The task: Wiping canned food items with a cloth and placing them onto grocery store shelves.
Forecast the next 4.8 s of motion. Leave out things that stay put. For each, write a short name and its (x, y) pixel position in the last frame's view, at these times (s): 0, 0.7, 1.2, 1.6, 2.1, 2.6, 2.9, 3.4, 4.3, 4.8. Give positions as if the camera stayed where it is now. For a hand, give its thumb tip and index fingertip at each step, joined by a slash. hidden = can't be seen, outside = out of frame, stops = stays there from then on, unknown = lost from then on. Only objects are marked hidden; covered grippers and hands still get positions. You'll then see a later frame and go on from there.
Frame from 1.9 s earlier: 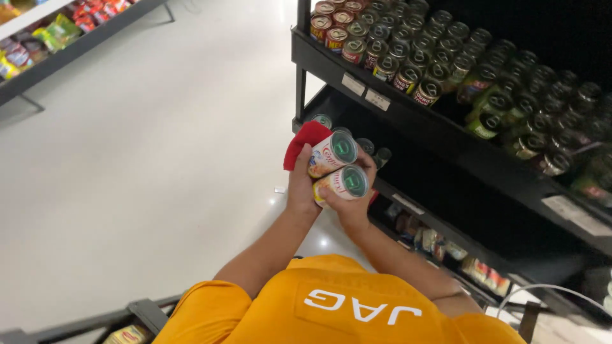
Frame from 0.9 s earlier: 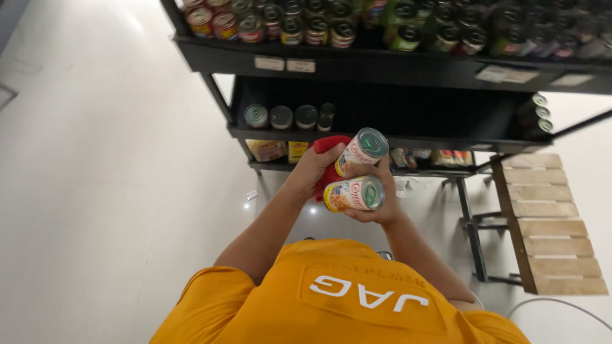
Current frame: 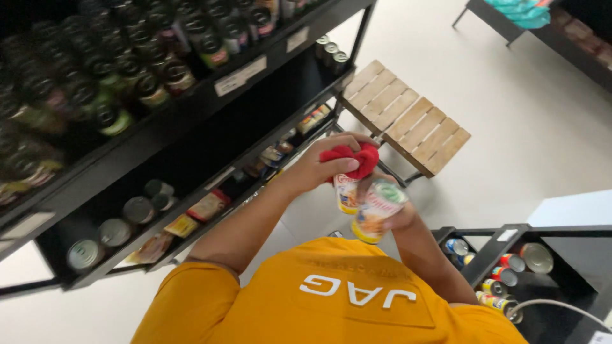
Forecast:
red cloth: (352, 159) (439, 70) (415, 70) (369, 78) (342, 76) (348, 61) outside outside outside outside
small white can with green lid: (348, 193) (466, 75) (448, 48) (384, 48) (332, 53) (340, 39) (357, 22) stops
small white can with green lid: (378, 210) (468, 122) (447, 88) (409, 53) (406, 50) (418, 38) (430, 10) (434, 9) (443, 6) outside
left hand: (358, 166)/(356, 160) (461, 60)/(454, 58) (435, 71)/(455, 42) (381, 68)/(378, 42) (338, 61)/(327, 59) (344, 47)/(337, 46) outside outside outside outside
right hand: (377, 219)/(372, 212) (450, 137)/(453, 110) (440, 109)/(437, 84) (407, 70)/(397, 46) (403, 65)/(397, 49) (418, 49)/(409, 35) (428, 25)/(419, 6) (433, 8)/outside (438, 30)/outside (476, 5)/outside

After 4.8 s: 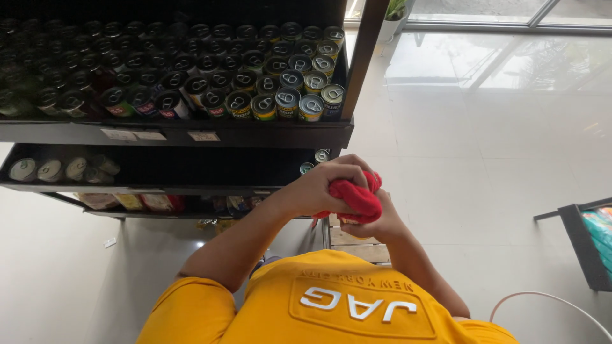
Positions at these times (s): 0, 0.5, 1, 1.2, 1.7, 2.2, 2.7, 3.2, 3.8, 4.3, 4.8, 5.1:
red cloth: (357, 198) (339, 171) (338, 182) (329, 189) (322, 185) (307, 189) (308, 182) (323, 191) (343, 180) (343, 185) (343, 193) (343, 200)
small white can with green lid: (348, 220) (387, 198) (347, 215) (346, 219) (340, 208) (330, 197) (339, 201) (379, 195) (336, 199) (308, 169) (320, 150) (318, 154)
left hand: (361, 215)/(366, 194) (340, 154)/(339, 151) (344, 182)/(344, 191) (339, 191)/(339, 192) (327, 184)/(333, 188) (318, 182)/(321, 187) (320, 180)/(319, 185) (311, 164)/(320, 174) (325, 219)/(330, 191) (320, 181)/(306, 161) (325, 160)/(316, 144) (322, 163)/(313, 149)
right hand: (339, 231)/(346, 204) (367, 208)/(382, 177) (326, 222)/(334, 193) (324, 227)/(330, 199) (317, 216)/(326, 190) (306, 212)/(317, 183) (316, 211)/(332, 184) (368, 192)/(380, 174) (324, 195)/(337, 190) (333, 190)/(340, 189) (340, 197)/(341, 196) (341, 204)/(342, 199)

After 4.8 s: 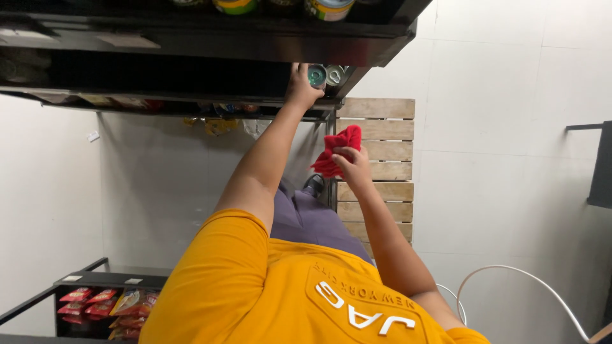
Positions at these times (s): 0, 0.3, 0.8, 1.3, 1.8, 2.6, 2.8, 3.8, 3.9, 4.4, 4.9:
red cloth: (338, 150) (337, 155) (324, 156) (266, 180) (104, 239) (15, 173) outside outside outside (79, 164) (250, 251)
small white can with green lid: (316, 75) (313, 77) (314, 84) (331, 94) stops
small white can with green lid: hidden hidden hidden hidden outside outside outside (22, 58) outside outside (203, 262)
small white can with green lid: hidden hidden hidden hidden outside outside outside (26, 80) (7, 103) outside (168, 343)
left hand: (321, 91)/(311, 67) (317, 91)/(307, 69) (318, 108)/(307, 80) (260, 175)/(261, 141) (89, 244)/(81, 224) outside outside outside outside (53, 165)/(81, 182) (215, 217)/(235, 235)
right hand: (334, 157)/(335, 152) (334, 161)/(335, 152) (324, 158)/(323, 153) (278, 176)/(276, 163) (94, 233)/(91, 209) (43, 124)/(52, 88) (44, 104)/(52, 71) (52, 78)/(62, 43) (46, 99)/(44, 60) (4, 230)/(22, 181) (181, 305)/(223, 294)

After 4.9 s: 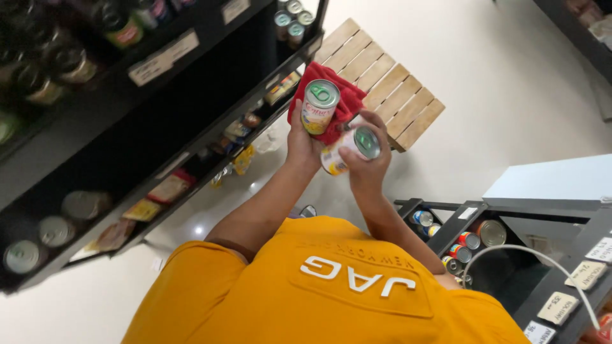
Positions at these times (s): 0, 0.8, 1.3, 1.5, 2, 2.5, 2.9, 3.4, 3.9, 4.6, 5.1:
red cloth: (339, 100) (380, 18) outside outside outside outside (278, 16) (280, 11) outside outside (288, 28)
small white can with green lid: (319, 105) (414, 10) outside outside outside (375, 3) (294, 12) (294, 11) (293, 11) (289, 12) (297, 4)
small white can with green lid: (350, 150) (399, 55) outside outside outside (410, 8) outside outside (373, 3) (367, 6) (367, 5)
left hand: (296, 98)/(319, 104) (401, 7)/(392, 20) outside outside outside (381, 17)/outside (300, 19)/(270, 0) (290, 25)/(274, 3) (289, 12)/outside (290, 5)/(282, 0) (293, 39)/(286, 17)
right hand: (331, 150)/(351, 125) (368, 80)/(383, 48) outside outside outside (416, 38)/(379, 32) (365, 16)/outside (369, 27)/(362, 8) (366, 24)/(355, 12) (359, 32)/(352, 16) (356, 34)/(350, 14)

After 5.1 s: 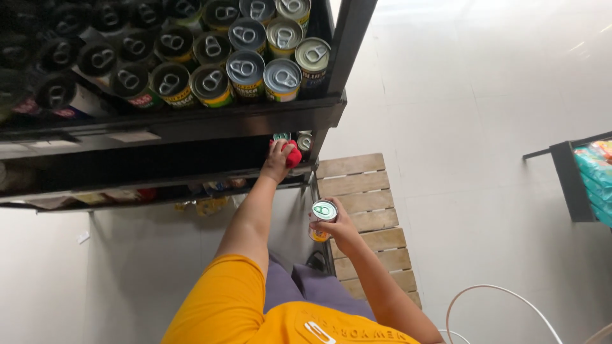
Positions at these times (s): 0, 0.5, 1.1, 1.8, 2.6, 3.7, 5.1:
red cloth: (291, 155) (297, 193) (327, 272) (318, 231) (303, 203) (302, 193) (325, 200)
small white can with green lid: (289, 158) (285, 171) (285, 171) (285, 171) (285, 171) (295, 129) (287, 128)
small white can with green lid: (323, 218) (319, 201) (330, 231) (322, 235) (324, 213) (320, 209) (281, 147)
left hand: (291, 165)/(293, 147) (313, 190)/(305, 179) (345, 286)/(365, 254) (319, 221)/(327, 232) (271, 175)/(284, 168) (307, 148)/(284, 122) (287, 164)/(272, 148)
right hand: (307, 229)/(319, 203) (309, 224)/(321, 193) (320, 284)/(323, 253) (302, 295)/(309, 251) (312, 230)/(313, 208) (304, 225)/(310, 197) (325, 208)/(328, 199)

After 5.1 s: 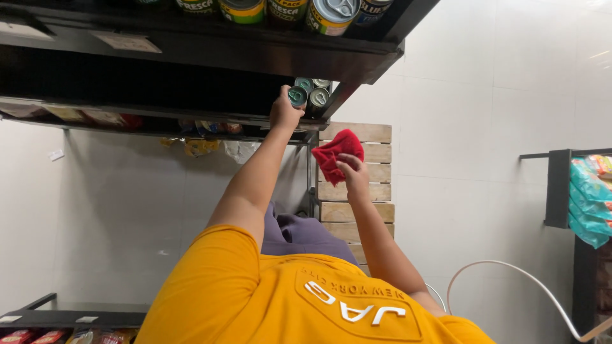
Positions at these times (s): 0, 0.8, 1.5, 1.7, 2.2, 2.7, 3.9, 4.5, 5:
red cloth: (338, 154) (317, 162) (281, 173) (234, 205) (99, 250) (19, 234) (18, 112) outside outside
small white can with green lid: (297, 97) (313, 98) (305, 95) stops
large can with silver lid: (1, 53) (1, 53) (1, 53) (1, 53) (1, 53) (1, 53) hidden outside (3, 192)
left hand: (303, 111)/(292, 91) (311, 106)/(312, 78) (288, 144)/(292, 141) (230, 205)/(233, 188) (83, 259)/(93, 236) (10, 234)/(16, 214) outside/(11, 97) outside outside
right hand: (336, 161)/(341, 153) (322, 168)/(321, 161) (289, 173)/(284, 157) (238, 200)/(229, 174) (92, 249)/(104, 215) (4, 227)/(23, 203) (30, 112)/(65, 119) outside outside

